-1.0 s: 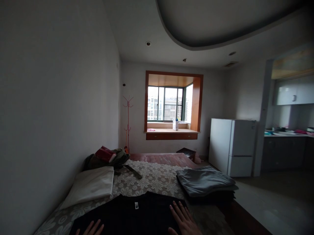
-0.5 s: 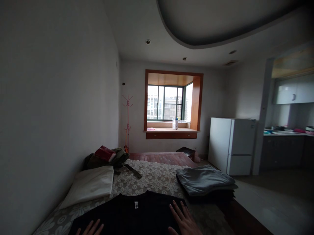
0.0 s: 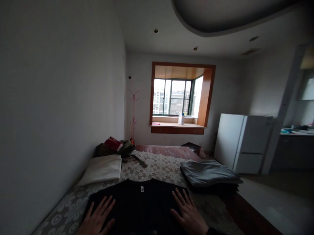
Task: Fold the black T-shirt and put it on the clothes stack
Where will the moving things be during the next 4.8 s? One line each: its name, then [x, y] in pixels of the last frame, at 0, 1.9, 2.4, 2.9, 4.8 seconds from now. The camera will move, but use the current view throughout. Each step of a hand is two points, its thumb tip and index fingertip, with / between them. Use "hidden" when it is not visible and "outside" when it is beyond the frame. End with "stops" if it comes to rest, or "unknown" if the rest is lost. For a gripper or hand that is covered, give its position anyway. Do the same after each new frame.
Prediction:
black T-shirt: [140, 209] outside outside outside [142, 234]

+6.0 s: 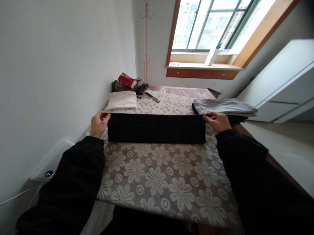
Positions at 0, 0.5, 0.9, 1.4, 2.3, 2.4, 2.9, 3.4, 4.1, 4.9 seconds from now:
black T-shirt: [157, 129] [157, 130] [155, 130] [155, 130] [155, 130] [155, 130] [154, 131] [158, 130] [165, 130] [169, 132]
left hand: [112, 113]/[110, 114] [134, 123]/[134, 118] [155, 132]/[156, 123] [156, 132]/[156, 122] [123, 127]/[118, 120] [121, 128]/[114, 122] [117, 128]/[112, 127] unknown
right hand: [202, 117]/[204, 117] [178, 122]/[177, 118] [158, 132]/[155, 123] [158, 132]/[155, 123] [184, 128]/[183, 122] [184, 128]/[183, 122] [184, 128]/[182, 122] [178, 124]/[167, 122] [177, 128]/[177, 119] [189, 137]/[181, 123]

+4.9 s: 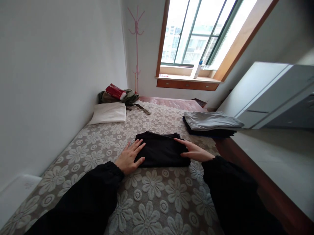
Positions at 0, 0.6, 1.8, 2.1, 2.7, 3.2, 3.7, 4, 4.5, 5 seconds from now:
black T-shirt: [161, 150] [159, 151] [206, 100] [208, 116] [208, 118] stops
left hand: [144, 158]/[146, 144] [143, 158]/[145, 144] [138, 157]/[141, 146] [138, 157]/[142, 148] stops
right hand: [182, 156]/[173, 139] [176, 153]/[182, 152] [214, 85]/[215, 80] [215, 106]/[220, 103] unknown

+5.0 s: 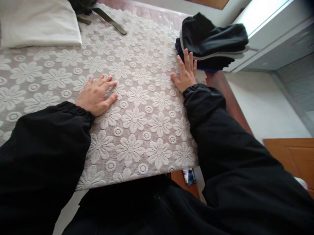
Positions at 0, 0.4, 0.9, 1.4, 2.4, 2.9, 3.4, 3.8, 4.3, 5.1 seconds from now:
right hand: [168, 73]/[171, 57] [169, 72]/[170, 69] [170, 76]/[169, 74] stops

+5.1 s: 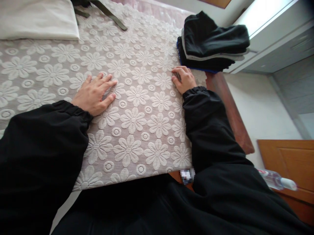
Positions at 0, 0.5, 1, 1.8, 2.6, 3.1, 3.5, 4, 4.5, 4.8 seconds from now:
white T-shirt: [38, 18] [38, 18] [38, 18] [90, 64] [110, 39] [118, 66] [119, 69] [119, 64] [125, 104] [124, 111]
left hand: [115, 94]/[116, 82] [100, 81]/[105, 74] [68, 38]/[59, 31] [41, 67]/[30, 60] [52, 71]/[49, 72] [48, 57]/[41, 54] [48, 42]/[37, 36] [16, 4]/[20, 10] outside [5, 134]/[18, 133]
right hand: [171, 77]/[170, 73] [170, 76]/[168, 73] [170, 78]/[167, 73] [160, 73]/[160, 71] outside/[144, 13] [160, 65]/[162, 55] [155, 48]/[157, 42] [169, 27]/[167, 33] unknown

